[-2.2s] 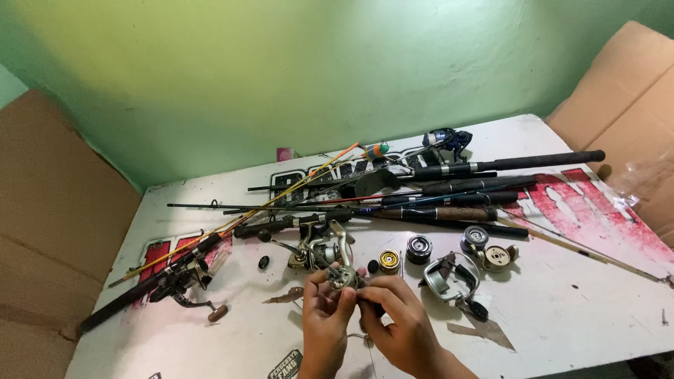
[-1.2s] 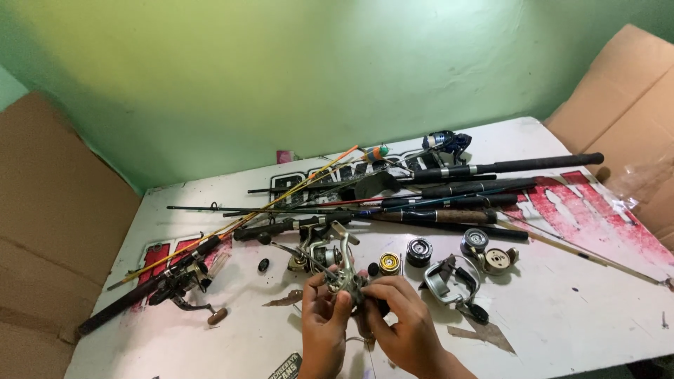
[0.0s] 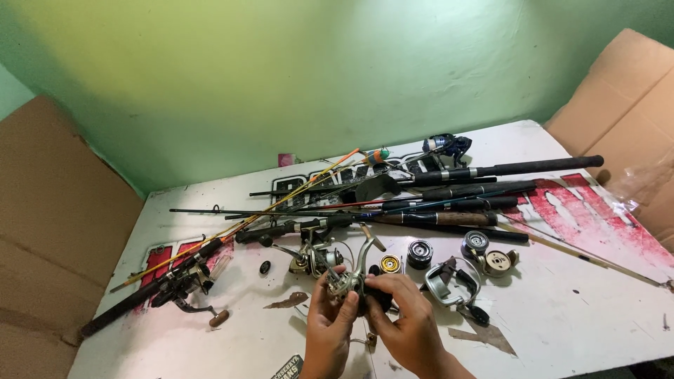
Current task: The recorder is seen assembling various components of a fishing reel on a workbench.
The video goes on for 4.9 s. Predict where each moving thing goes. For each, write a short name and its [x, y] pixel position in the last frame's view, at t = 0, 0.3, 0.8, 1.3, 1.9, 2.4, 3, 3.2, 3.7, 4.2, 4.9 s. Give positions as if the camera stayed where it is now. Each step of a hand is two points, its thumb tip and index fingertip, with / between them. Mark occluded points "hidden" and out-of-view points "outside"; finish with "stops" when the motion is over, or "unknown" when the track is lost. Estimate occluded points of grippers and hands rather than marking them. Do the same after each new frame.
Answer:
left hand: [354, 297]/[345, 268] [359, 298]/[349, 271] [355, 296]/[347, 269] [355, 297]/[350, 271] [354, 299]/[349, 273] [362, 305]/[356, 274] [361, 304]/[355, 273] [365, 304]/[358, 274] [362, 305]/[356, 275] [357, 301]/[350, 272] [351, 296]/[343, 262]
right hand: [367, 304]/[368, 284] [373, 299]/[372, 286] [368, 305]/[367, 292] [368, 303]/[367, 291] [368, 304]/[366, 290] [375, 297]/[373, 285] [374, 295]/[372, 282] [378, 288]/[377, 274] [377, 286]/[377, 276] [375, 291]/[375, 279] [376, 298]/[372, 280]

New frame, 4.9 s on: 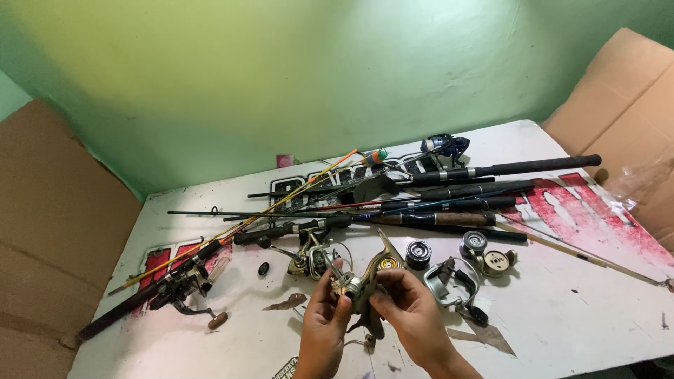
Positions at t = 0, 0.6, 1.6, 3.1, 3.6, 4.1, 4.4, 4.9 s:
left hand: [349, 297]/[341, 263] [355, 298]/[337, 263] [359, 307]/[355, 282] [343, 298]/[343, 276] [353, 301]/[350, 276] stops
right hand: [374, 299]/[371, 281] [366, 303]/[363, 288] [366, 306]/[360, 292] [367, 318]/[362, 300] [375, 299]/[371, 287] [373, 303]/[368, 290] [374, 302]/[371, 288] [372, 308]/[367, 294]

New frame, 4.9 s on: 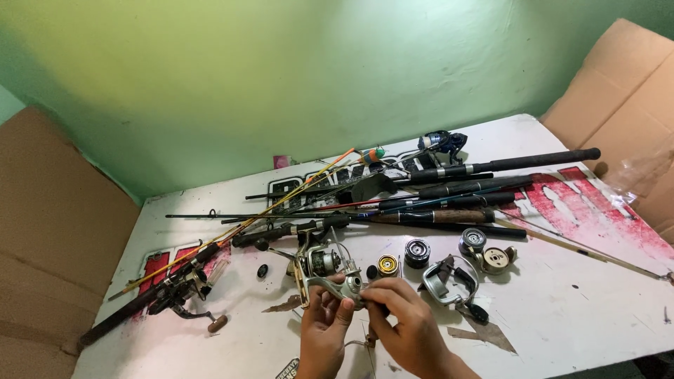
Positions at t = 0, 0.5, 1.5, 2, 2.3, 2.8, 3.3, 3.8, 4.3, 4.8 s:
left hand: [351, 303]/[344, 279] [352, 303]/[345, 277] [349, 301]/[343, 278] [347, 303]/[343, 278] [347, 303]/[343, 279] [344, 298]/[340, 276] [339, 296]/[340, 276] [353, 302]/[350, 284] [358, 306]/[353, 286] [358, 304]/[351, 282]
right hand: [369, 309]/[364, 296] [364, 313]/[359, 299] [368, 307]/[363, 295] [367, 311]/[361, 300] [367, 310]/[361, 298] [363, 318]/[355, 305] [390, 284]/[378, 278] [369, 301]/[364, 288] [368, 301]/[362, 285] [374, 298]/[367, 286]

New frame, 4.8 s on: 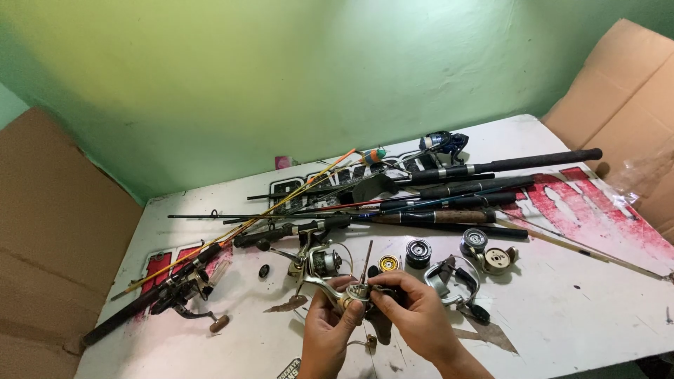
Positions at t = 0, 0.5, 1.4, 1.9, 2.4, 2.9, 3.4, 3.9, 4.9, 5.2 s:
silver fishing reel body: [352, 297] [352, 297] [350, 292] [345, 290] [348, 284] [345, 284] [348, 285] stops
left hand: [359, 304]/[352, 282] [360, 306]/[349, 280] [358, 303]/[343, 279] [348, 297]/[337, 281] [352, 300]/[344, 274] [351, 299]/[341, 273] [352, 300]/[343, 275] stops
right hand: [375, 298]/[368, 286] [376, 299]/[369, 288] [372, 303]/[368, 291] [378, 297]/[385, 279] [367, 307]/[366, 291] [363, 312]/[360, 301] [361, 314]/[358, 304] [364, 311]/[359, 302] [370, 304]/[367, 296] [368, 307]/[362, 299]

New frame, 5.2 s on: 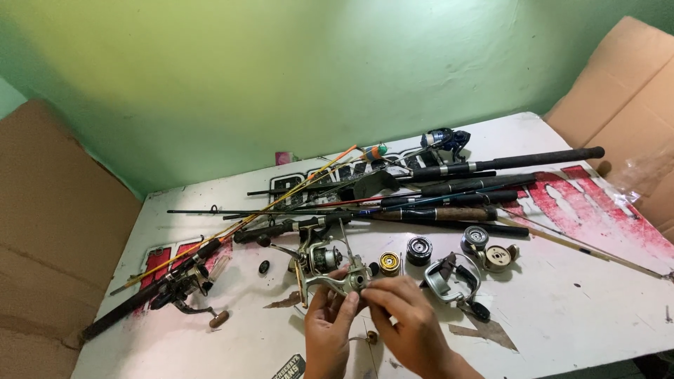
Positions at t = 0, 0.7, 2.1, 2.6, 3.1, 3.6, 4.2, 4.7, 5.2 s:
left hand: [354, 299]/[348, 270] [354, 301]/[348, 272] [352, 301]/[347, 273] [353, 301]/[348, 273] [352, 301]/[348, 276] [351, 298]/[349, 277] [343, 293]/[327, 278] [359, 305]/[343, 277] [355, 300]/[343, 268]
right hand: [369, 303]/[363, 296] [373, 299]/[370, 290] [371, 302]/[366, 292] [371, 302]/[369, 290] [371, 301]/[370, 292] [380, 291]/[370, 283] [374, 302]/[370, 284] [369, 304]/[367, 286] [369, 306]/[364, 297]

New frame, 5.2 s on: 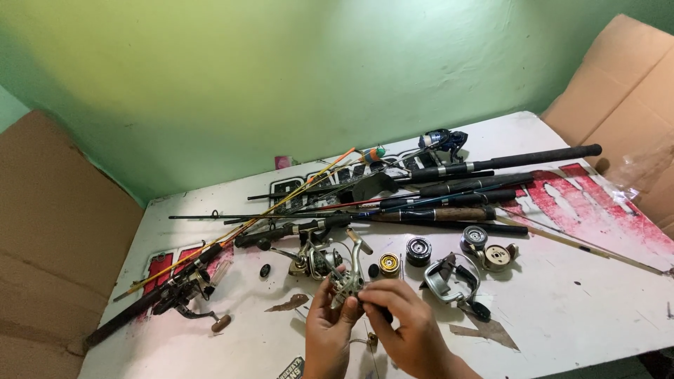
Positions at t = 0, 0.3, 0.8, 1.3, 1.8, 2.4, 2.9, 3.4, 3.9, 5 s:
right hand: [367, 308]/[362, 299] [365, 314]/[363, 302] [365, 308]/[365, 300] [369, 302]/[370, 291] [374, 302]/[373, 289] [369, 304]/[368, 292] [369, 307]/[368, 295] [369, 308]/[369, 296] [367, 310]/[366, 302] [369, 308]/[368, 302]

